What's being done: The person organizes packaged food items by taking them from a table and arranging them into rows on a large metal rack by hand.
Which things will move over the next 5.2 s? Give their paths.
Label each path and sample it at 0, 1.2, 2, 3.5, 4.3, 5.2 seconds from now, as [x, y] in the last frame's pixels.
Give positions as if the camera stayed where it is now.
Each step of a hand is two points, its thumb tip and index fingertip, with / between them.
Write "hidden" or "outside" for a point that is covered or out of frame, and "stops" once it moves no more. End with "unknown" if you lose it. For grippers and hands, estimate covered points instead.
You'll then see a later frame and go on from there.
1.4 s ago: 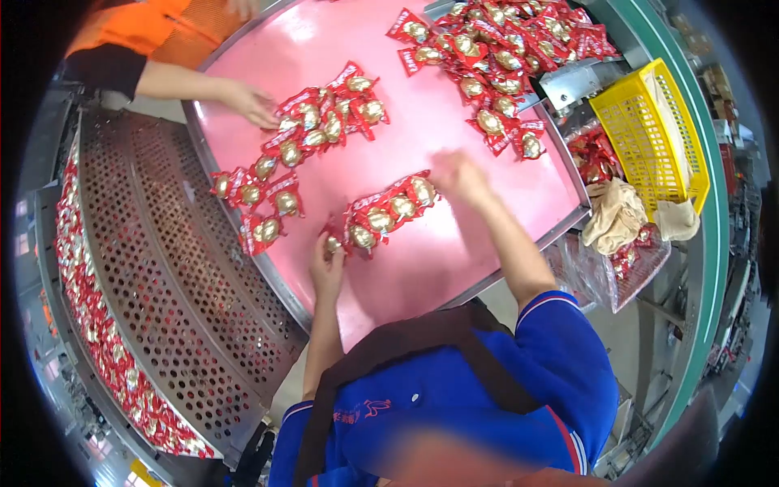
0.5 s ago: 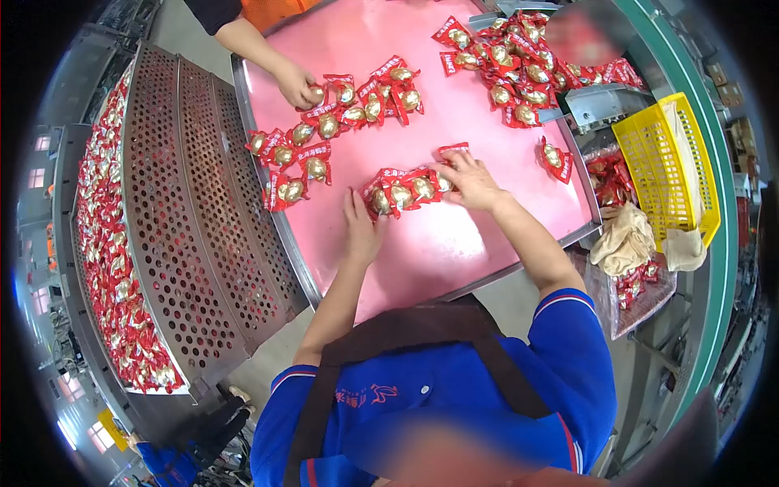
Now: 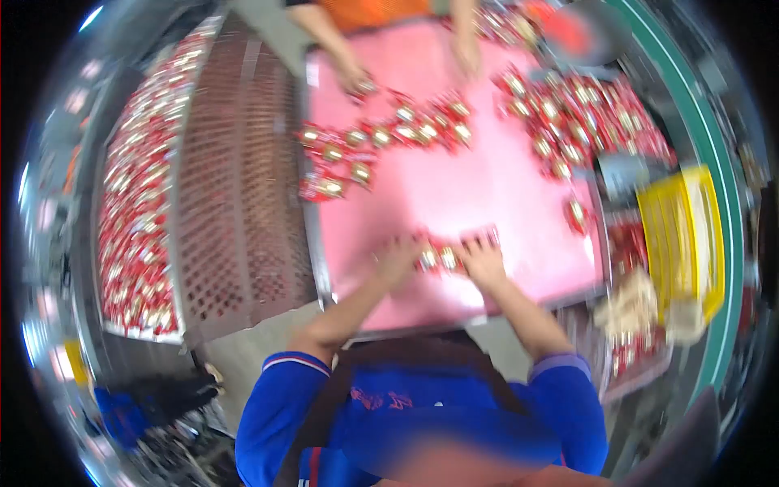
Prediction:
row of red and gold food packets: [438, 257] [78, 231] [108, 207] hidden hidden hidden
pile of red and gold food packets: [550, 122] [550, 122] [550, 122] [550, 122] [550, 122] [503, 158]
left hand: [416, 265]/[422, 242] [81, 242]/[68, 229] [109, 219]/[109, 201] [87, 227]/[80, 207] [192, 183]/[174, 133] [194, 177]/[184, 127]
right hand: [454, 267]/[452, 244] [87, 236]/[76, 211] [104, 210]/[108, 191] [85, 203]/[81, 184] [602, 125]/[610, 114] [516, 139]/[523, 127]

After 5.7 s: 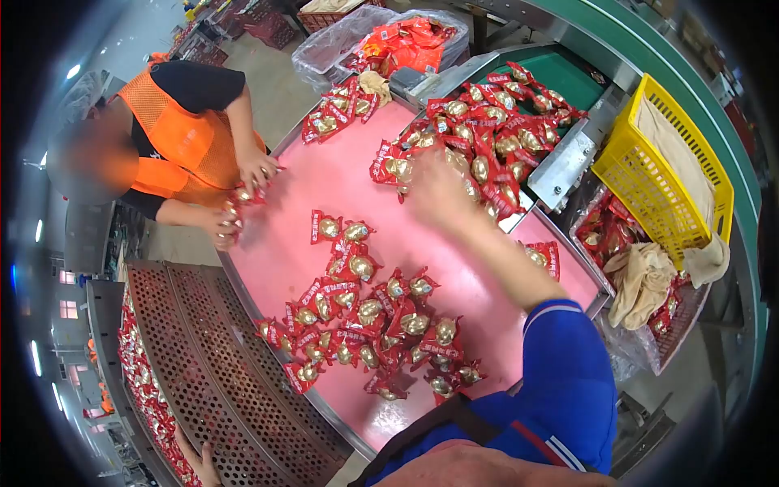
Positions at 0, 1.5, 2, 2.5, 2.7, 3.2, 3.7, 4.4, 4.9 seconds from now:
row of red and gold food packets: hidden hidden [405, 418] [403, 427] [405, 430] [411, 429] [415, 430] [419, 426] [424, 426]
left hand: [204, 444]/[176, 424] [373, 412]/[375, 393] [397, 428]/[396, 415] [404, 431]/[385, 428] [408, 432]/[392, 432] [409, 435]/[399, 431] [350, 413]/[344, 403] [400, 441]/[384, 429] [417, 443]/[397, 425]
right hand: [416, 197]/[411, 173] [458, 343]/[437, 332] [413, 405]/[411, 391] [416, 430]/[410, 416] [422, 440]/[408, 434] [441, 427]/[426, 423] [379, 416]/[369, 399] [426, 367]/[429, 349] [459, 423]/[446, 402]

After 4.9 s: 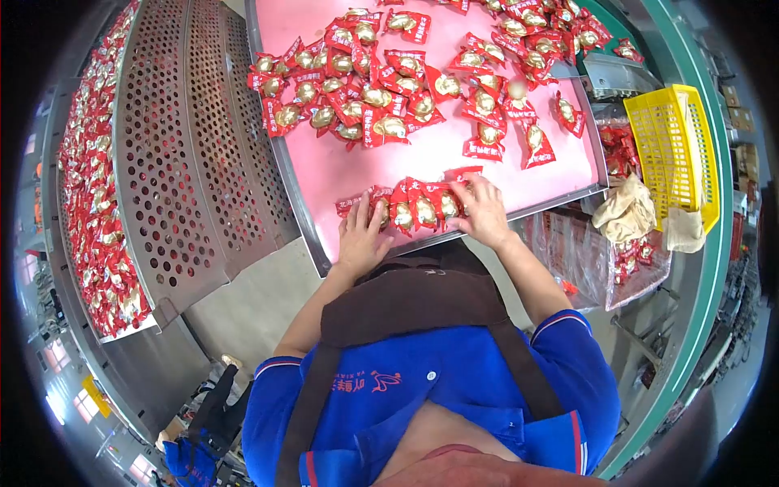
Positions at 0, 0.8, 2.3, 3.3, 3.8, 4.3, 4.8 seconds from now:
row of red and gold food packets: [414, 208] [411, 205] [90, 345] [95, 339] hidden hidden hidden
left hand: [388, 239]/[379, 198] [397, 234]/[399, 200] [100, 342]/[87, 334] [95, 331]/[94, 325] [97, 345]/[90, 342] [300, 292]/[305, 279] [366, 183]/[362, 157]
right hand: [451, 222]/[451, 185] [431, 216]/[422, 187] [100, 336]/[91, 316] [103, 331]/[98, 315] [115, 394]/[107, 393] [389, 129]/[382, 114] [407, 170]/[415, 159]

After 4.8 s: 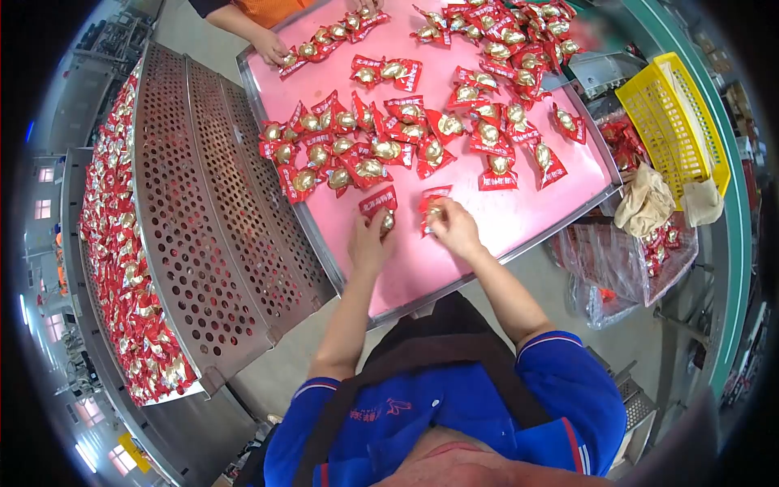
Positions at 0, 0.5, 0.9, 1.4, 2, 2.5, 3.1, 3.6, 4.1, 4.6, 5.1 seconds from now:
row of red and gold food packets: [405, 214] [410, 223] [410, 223] [414, 222] [430, 220] [425, 220] [155, 438] [119, 416] [126, 376] hidden hidden
left hand: [392, 234]/[383, 210] [387, 202]/[381, 180] [380, 178]/[372, 164] [368, 247]/[362, 223] [410, 249]/[399, 209] [405, 237]/[409, 217] [167, 459]/[144, 474] [133, 425]/[117, 427] [126, 392]/[119, 378] [130, 389]/[124, 377] [121, 405]/[113, 400]
right hand: [429, 216]/[435, 204] [438, 155]/[437, 138] [473, 179]/[494, 182] [466, 226]/[450, 215] [483, 200]/[477, 194] [439, 234]/[437, 204] [201, 466]/[137, 466] [128, 420]/[111, 416] [133, 386]/[125, 369] [138, 390]/[139, 376] [139, 447]/[128, 444]

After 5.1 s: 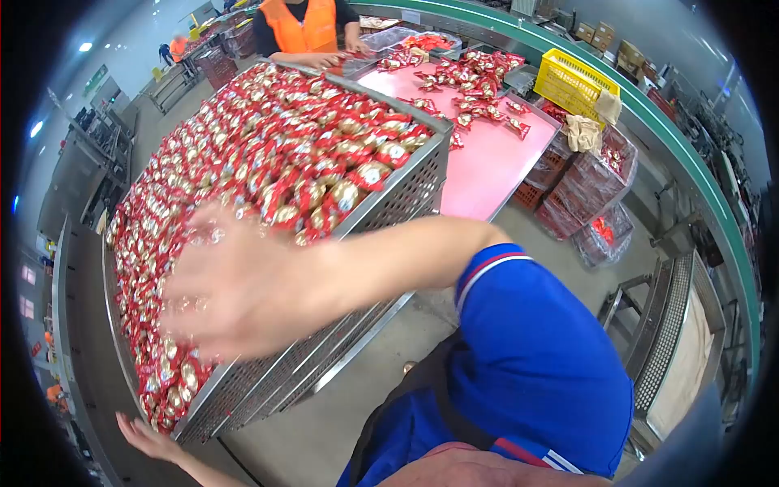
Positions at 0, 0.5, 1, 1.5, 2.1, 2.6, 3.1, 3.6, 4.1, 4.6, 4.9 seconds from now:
row of red and gold food packets: hidden hidden [452, 132] [456, 136] [453, 153] [453, 153] [454, 150] [456, 154] [458, 142] [479, 147] [475, 63]
left hand: [132, 423]/[118, 413] [483, 188]/[480, 181] [446, 145]/[440, 137] [451, 144]/[444, 136] [439, 159]/[433, 150] [418, 155]/[412, 143] [440, 165]/[430, 164] [445, 168]/[431, 161] [460, 163]/[444, 151] [478, 160]/[465, 143] [474, 87]/[473, 54]
right hand: [211, 350]/[183, 322] [467, 117]/[463, 117] [460, 133]/[458, 126] [465, 137]/[467, 132] [435, 124]/[430, 116] [467, 117]/[457, 112] [468, 136]/[467, 137] [441, 111]/[435, 109] [470, 137]/[463, 122] [494, 159]/[480, 146] [502, 85]/[483, 59]

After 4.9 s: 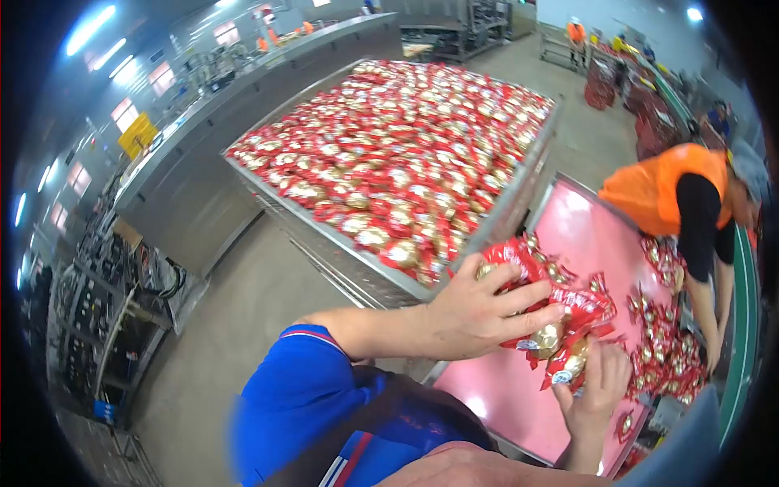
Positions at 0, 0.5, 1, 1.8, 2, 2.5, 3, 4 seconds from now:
row of red and gold food packets: [550, 319] [223, 134] [255, 122] [274, 128] hidden hidden hidden hidden
row of red and gold food packets: hidden hidden hidden hidden hidden hidden [532, 383] [506, 379]
left hand: [512, 330]/[556, 310] [224, 150]/[213, 121] [249, 131]/[252, 112] [267, 132]/[276, 126] [267, 130]/[274, 120] [254, 284]/[277, 287] [533, 383]/[542, 385] [492, 383]/[498, 364]
right hand: [547, 379]/[592, 338] [246, 156]/[232, 121] [259, 135]/[273, 117] [263, 139]/[285, 131] [258, 148]/[270, 136] [564, 280]/[591, 269] [566, 373]/[577, 374] [535, 362]/[548, 349]

